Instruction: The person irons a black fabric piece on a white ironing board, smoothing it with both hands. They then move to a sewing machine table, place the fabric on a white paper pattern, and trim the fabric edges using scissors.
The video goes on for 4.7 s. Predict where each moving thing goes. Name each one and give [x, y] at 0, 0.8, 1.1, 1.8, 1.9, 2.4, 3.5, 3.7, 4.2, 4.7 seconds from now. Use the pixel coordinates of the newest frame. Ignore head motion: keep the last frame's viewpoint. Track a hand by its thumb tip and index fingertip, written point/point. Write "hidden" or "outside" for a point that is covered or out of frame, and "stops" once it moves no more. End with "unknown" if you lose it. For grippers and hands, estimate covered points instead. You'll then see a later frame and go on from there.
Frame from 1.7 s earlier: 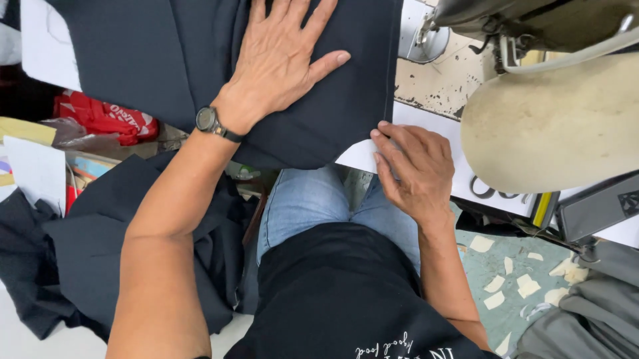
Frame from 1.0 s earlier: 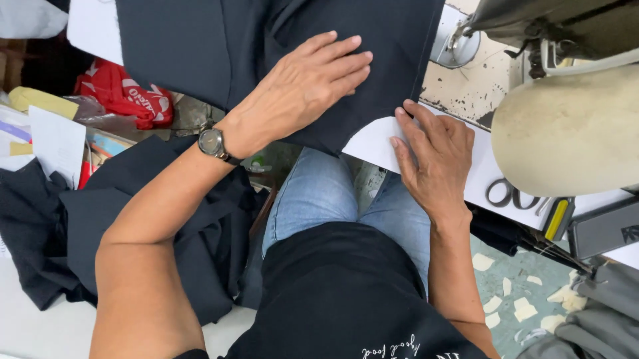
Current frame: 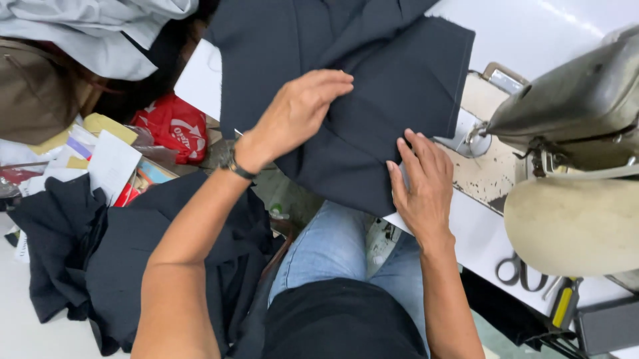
black fabric garment piece: [334, 90] [334, 104] [330, 107] [326, 111] [326, 111] [330, 104] [328, 104] [328, 109] [328, 112] [327, 114]
left hand: [333, 94]/[352, 90] [354, 130]/[358, 104] [385, 157]/[396, 117] [392, 149]/[403, 108] [393, 150]/[404, 109] [385, 172]/[397, 143] [373, 152]/[384, 142] [387, 185]/[390, 176] [393, 201]/[393, 189] [395, 194]/[391, 190]
right hand: [390, 162]/[399, 140] [410, 153]/[398, 134] [414, 155]/[402, 133] [430, 206]/[410, 198] [427, 205]/[407, 195] [424, 201]/[407, 186] [418, 185]/[419, 184] [434, 201]/[431, 197] [417, 209]/[402, 196] [412, 207]/[400, 193]

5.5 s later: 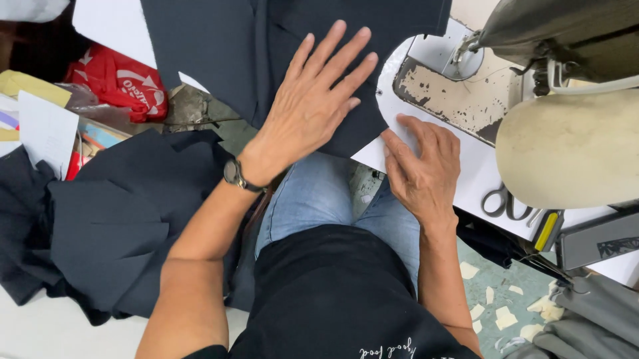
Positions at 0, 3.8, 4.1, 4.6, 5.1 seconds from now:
black fabric garment piece: [280, 50] [295, 41] [303, 34] [299, 43] [299, 47]
left hand: [353, 96]/[375, 58] [369, 1]/outside [388, 36]/outside [387, 40]/outside [389, 66]/[390, 2]
right hand: [392, 142]/[384, 133] [320, 147]/[307, 135] [304, 126]/[306, 118] [311, 142]/[306, 138] [331, 173]/[357, 125]

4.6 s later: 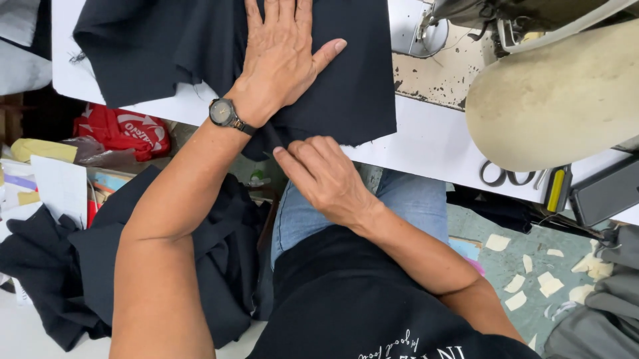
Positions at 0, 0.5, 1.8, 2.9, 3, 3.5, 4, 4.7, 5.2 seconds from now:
black fabric garment piece: [255, 60] [256, 63] [234, 12] [268, 53] [259, 56] [273, 62] [287, 44] [241, 37] [250, 36]
black-handled tailor scissors: [507, 174] [507, 174] hidden [492, 169] [490, 166] [498, 128] [394, 170] [333, 164] [372, 169]
left hand: [344, 35]/outside [350, 60]/outside [314, 80]/[305, 13] [298, 56]/outside [296, 61]/outside [268, 90]/[250, 44] [324, 56]/outside [240, 129]/[244, 123] [247, 129]/[256, 121]
right hand: [286, 151]/[279, 149] [314, 176]/[329, 125] [391, 134]/[394, 107] [507, 171]/[513, 159] [509, 172]/[512, 155] [521, 178]/[531, 167] [456, 214]/[452, 203] [419, 183]/[405, 183] [461, 178]/[433, 180]

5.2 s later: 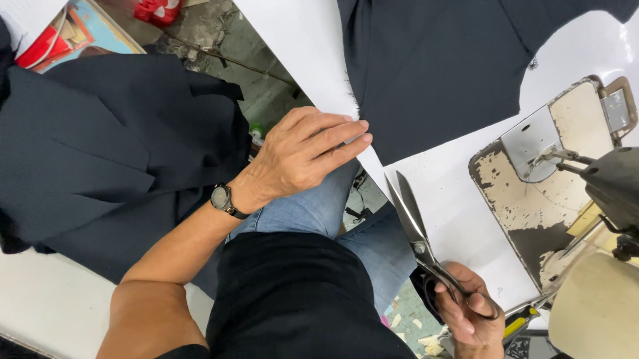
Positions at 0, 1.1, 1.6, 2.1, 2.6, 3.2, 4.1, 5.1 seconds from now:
black fabric garment piece: [439, 65] [440, 67] [439, 69] [438, 69] [434, 65] [433, 63] hidden [373, 55]
black-handled tailor scissors: [421, 247] [417, 239] [411, 228] [412, 224] [413, 226] [414, 237] [437, 252] [429, 216]
right hand: [474, 297]/[443, 275] [468, 293]/[433, 278] [439, 288]/[424, 267] [435, 284]/[427, 264] [441, 285]/[429, 264] [464, 289]/[430, 274] [454, 320]/[440, 290] [417, 275]/[417, 263]

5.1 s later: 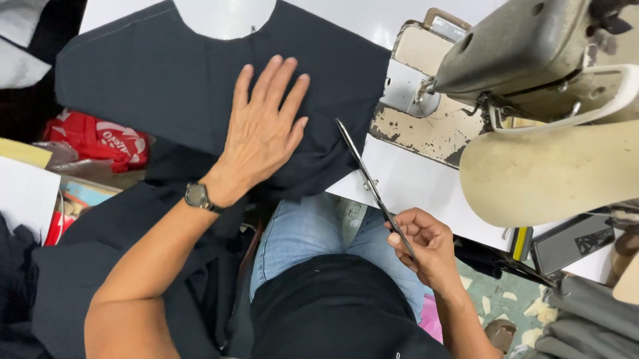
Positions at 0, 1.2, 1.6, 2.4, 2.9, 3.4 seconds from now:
black fabric garment piece: [240, 105] [262, 125] [263, 127] [260, 122] stops
black-handled tailor scissors: [371, 185] [373, 203] [361, 176] [357, 169] [357, 170] [357, 157]
left hand: [303, 115]/[310, 78] [319, 121]/[331, 81] [317, 122]/[329, 82] stops
right hand: [389, 236]/[388, 228] [411, 245]/[387, 241] [383, 221]/[367, 220] [359, 221]/[360, 214] [355, 222]/[359, 218] [358, 208]/[360, 204]

